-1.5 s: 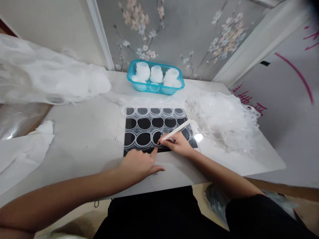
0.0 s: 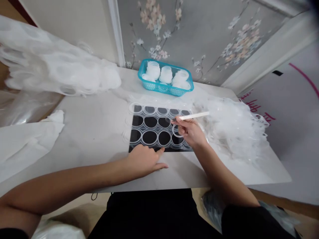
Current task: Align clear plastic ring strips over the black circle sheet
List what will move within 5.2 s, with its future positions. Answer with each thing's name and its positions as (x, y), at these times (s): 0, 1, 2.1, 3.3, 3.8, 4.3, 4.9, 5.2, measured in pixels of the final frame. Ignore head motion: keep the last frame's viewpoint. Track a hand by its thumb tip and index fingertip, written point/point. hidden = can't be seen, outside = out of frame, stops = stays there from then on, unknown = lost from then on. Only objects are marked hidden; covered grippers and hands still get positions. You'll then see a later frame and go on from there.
white pen-shaped craft knife: (192, 116) (195, 131) (181, 143) (202, 111) (161, 129) (161, 129) (158, 149) (168, 126)
bunch of translucent plastic rings: (177, 131) (184, 143) (173, 142) (186, 122) hidden hidden (157, 138) (165, 119)
left hand: (167, 167)/(163, 148) (169, 167)/(161, 146) (168, 173)/(161, 149) (140, 156)/(133, 147) (139, 169)/(142, 149) (142, 169)/(144, 148) (144, 168)/(145, 146) (145, 170)/(144, 146)
right hand: (178, 117)/(176, 119) (182, 132)/(180, 134) (167, 147)/(161, 146) (195, 104)/(196, 105) (148, 143)/(146, 144) (147, 143)/(146, 145) (150, 148)/(145, 148) (160, 124)/(155, 122)

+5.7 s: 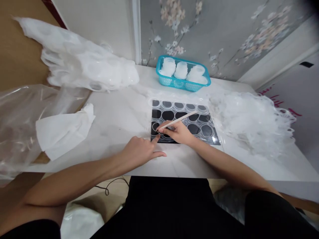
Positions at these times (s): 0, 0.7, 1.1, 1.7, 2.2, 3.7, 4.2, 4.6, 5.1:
white pen-shaped craft knife: (177, 120) (173, 124) (164, 130) (274, 71) hidden (306, 65) outside (258, 76) (213, 114)
bunch of translucent plastic rings: (177, 117) (166, 125) (159, 116) (212, 105) hidden (209, 100) (210, 109) (188, 95) (184, 94)
left hand: (165, 156)/(157, 135) (164, 159)/(156, 137) (163, 153)/(155, 143) (184, 115)/(179, 97) (222, 91)/(207, 93) (203, 82)/(189, 88) (193, 113)/(198, 98) (184, 86)/(183, 87) (191, 76)/(193, 71)
right hand: (161, 130)/(158, 130) (160, 134)/(156, 135) (158, 121)/(153, 121) (213, 95)/(202, 97) (265, 62)/(243, 61) (227, 95)/(211, 93) (241, 111)/(217, 109) (207, 101)/(196, 98) (185, 99)/(181, 104)

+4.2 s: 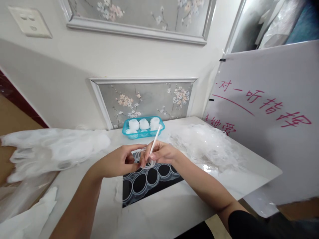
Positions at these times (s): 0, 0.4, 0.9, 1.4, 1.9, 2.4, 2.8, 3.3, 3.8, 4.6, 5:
white pen-shaped craft knife: (155, 141) (153, 138) (138, 168) stops
bunch of translucent plastic rings: (148, 159) (136, 152) (138, 150) (140, 149) (141, 151) (140, 153) (144, 150) (148, 153) (143, 155) (143, 154) (143, 152)
left hand: (141, 165)/(146, 150) (133, 146)/(135, 145) (129, 144)/(133, 138) (133, 143)/(137, 141) (142, 151)/(141, 148) (137, 152)/(137, 147) (142, 148)/(140, 153) (148, 169)/(136, 181) (139, 157)/(140, 170) (148, 166)/(135, 178) (147, 162)/(142, 171)
right hand: (153, 159)/(147, 160) (145, 154)/(141, 153) (144, 151)/(144, 154) (136, 158)/(134, 165) (144, 150)/(137, 155) (139, 160)/(132, 154) (138, 161)/(134, 138) (141, 147)/(137, 149) (135, 169)/(130, 148) (147, 157)/(135, 153) (143, 152)/(136, 158)

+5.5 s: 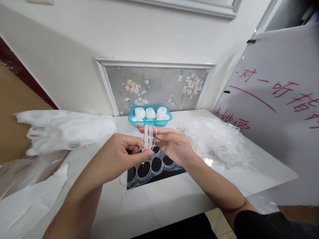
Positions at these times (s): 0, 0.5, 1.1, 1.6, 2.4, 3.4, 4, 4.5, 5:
bunch of translucent plastic rings: (150, 138) (150, 142) (147, 136) (151, 134) (153, 136) (153, 138) (153, 109) (148, 119) (148, 121)
left hand: (153, 153)/(142, 162) (145, 169)/(131, 171) (149, 139)/(146, 149) (149, 146)/(144, 154) (143, 140)/(148, 142) (141, 144)/(147, 144) (147, 149)/(144, 130) (124, 158)/(126, 157) (125, 162)/(128, 162)
right hand: (156, 135)/(143, 131) (142, 151)/(138, 129) (145, 146)/(138, 127) (149, 137)/(142, 126) (157, 123)/(136, 135) (155, 125)/(135, 134) (149, 110)/(148, 108) (149, 122)/(148, 122) (147, 120)/(149, 122)

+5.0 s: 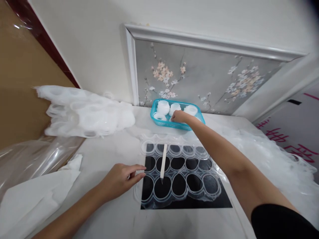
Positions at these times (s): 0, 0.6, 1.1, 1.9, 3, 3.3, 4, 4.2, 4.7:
white pen-shaped craft knife: (163, 161) (165, 165) (231, 208) outside (233, 191) (233, 190) (228, 186) (228, 186) (223, 146)
clear plastic sheet of die-cut rings: (177, 168) (178, 171) (179, 165) (179, 180) (177, 172) (177, 171) (177, 171) (178, 170) (178, 166)
left hand: (144, 174)/(146, 170) (147, 204)/(141, 205) (139, 205)/(138, 206) outside/(124, 237) (140, 173)/(137, 173) (142, 173)/(140, 171) (147, 152)/(142, 153) (148, 145)/(144, 145) (148, 132)/(144, 133)
right hand: (171, 118)/(173, 121) (168, 159)/(163, 155) (214, 190)/(223, 191) (241, 228)/outside (216, 177)/(219, 176) (219, 176)/(218, 176) (212, 179)/(212, 172) (213, 176)/(213, 172) (213, 140)/(215, 140)

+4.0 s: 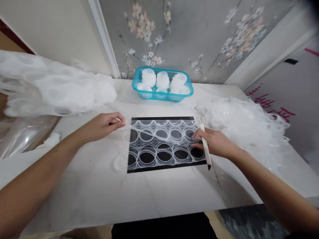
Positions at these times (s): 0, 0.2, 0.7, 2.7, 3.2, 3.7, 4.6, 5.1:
white pen-shaped craft knife: (206, 147) (206, 147) (206, 111) (201, 144) (195, 127) (173, 117) (138, 122) (138, 148)
left hand: (125, 124)/(123, 126) (126, 117)/(123, 118) (124, 103)/(122, 105) unknown
right hand: (194, 144)/(195, 138) (195, 141)/(195, 138) (197, 107)/(199, 107) (190, 139)/(197, 137) (189, 123)/(188, 113) (169, 121)/(182, 101) (134, 138)/(134, 138) (135, 144)/(130, 147)

